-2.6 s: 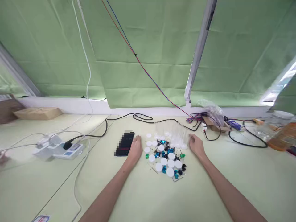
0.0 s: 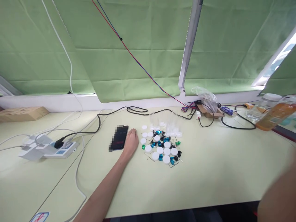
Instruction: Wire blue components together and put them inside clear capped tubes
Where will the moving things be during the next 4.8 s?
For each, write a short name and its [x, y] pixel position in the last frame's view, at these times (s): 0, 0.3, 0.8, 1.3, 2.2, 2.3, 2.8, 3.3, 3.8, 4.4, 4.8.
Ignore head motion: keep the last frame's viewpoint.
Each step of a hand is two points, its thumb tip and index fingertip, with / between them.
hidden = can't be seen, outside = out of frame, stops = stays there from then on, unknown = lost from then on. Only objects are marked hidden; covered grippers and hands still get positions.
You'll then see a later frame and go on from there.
left hand: [136, 133]/[139, 131] [136, 133]/[139, 130] [136, 132]/[139, 131] [136, 132]/[140, 131] [156, 137]/[156, 137] [158, 139]/[159, 137] [159, 139]/[160, 138] [158, 138]/[159, 135] [158, 138]/[159, 136] [158, 138]/[159, 135] [156, 135]/[159, 130]

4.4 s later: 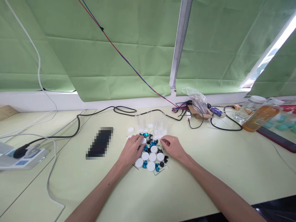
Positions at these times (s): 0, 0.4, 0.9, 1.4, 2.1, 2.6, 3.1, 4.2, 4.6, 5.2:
white round cap: [143, 141] [141, 140] [137, 146] [140, 147] [142, 146] [146, 144] [140, 142] [141, 144] [142, 142] [143, 142]
pile of white caps and blue and black components: [151, 154] [151, 154] [152, 150] [151, 146] [151, 142] [150, 140] stops
left hand: [144, 143]/[146, 140] [141, 141]/[144, 135] [136, 144]/[141, 144] [139, 145]/[143, 146] [141, 145]/[143, 149] [146, 143]/[147, 146] [140, 140]/[142, 142] [140, 142]/[143, 143] [143, 141]/[145, 140] [145, 143]/[146, 139]
right hand: [161, 140]/[160, 143] [160, 142]/[160, 145] [143, 184]/[141, 175] [144, 168]/[138, 165] [145, 159]/[140, 155] [147, 156]/[144, 153] [146, 160]/[143, 154] [145, 156]/[145, 161] [146, 153]/[144, 156] [147, 153]/[143, 154]

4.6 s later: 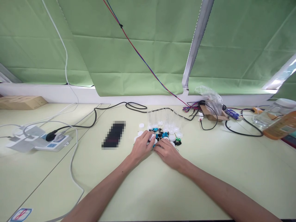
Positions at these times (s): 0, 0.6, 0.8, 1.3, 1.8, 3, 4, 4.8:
left hand: [154, 137]/[155, 135] [156, 138]/[156, 135] [156, 138]/[157, 135] [155, 137]/[156, 133] [153, 137]/[155, 132] [154, 138]/[157, 138] [154, 139]/[157, 140] [157, 143]/[160, 142]
right hand: [156, 148]/[154, 151] [158, 148]/[153, 149] [158, 148]/[153, 149] [160, 146]/[156, 144] [162, 142]/[160, 138] [157, 147]/[155, 145] [155, 153]/[149, 154] [165, 143]/[159, 139]

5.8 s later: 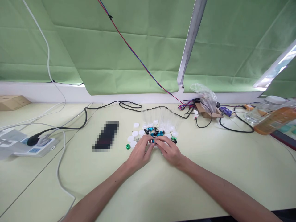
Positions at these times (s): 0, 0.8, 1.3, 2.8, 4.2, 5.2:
left hand: [152, 144]/[154, 140] [145, 138]/[146, 134] [135, 133]/[140, 129] [145, 138]/[147, 133] [144, 137]/[145, 135] [146, 139]/[147, 136]
right hand: [159, 145]/[153, 142] [157, 147]/[152, 144] [160, 143]/[155, 141] [157, 142]/[154, 142] [157, 137]/[157, 140] [162, 141]/[161, 144]

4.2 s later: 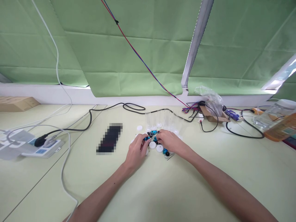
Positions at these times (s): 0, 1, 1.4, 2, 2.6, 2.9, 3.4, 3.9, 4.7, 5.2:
small blue component: [146, 139] [148, 140] [149, 141] [148, 138] [152, 141] [152, 142] [152, 142] [152, 142] stops
left hand: [148, 141]/[149, 138] [150, 142]/[151, 139] [151, 143]/[152, 140] [153, 138]/[153, 139] [153, 138]/[154, 142] [153, 139]/[155, 140] stops
right hand: [161, 140]/[161, 144] [167, 145]/[166, 149] [168, 145]/[163, 149] [160, 139]/[161, 144] [156, 137]/[156, 143] [157, 139]/[157, 145] [159, 141]/[159, 146] [159, 141]/[157, 147] [154, 139]/[153, 145] [154, 140]/[152, 144]

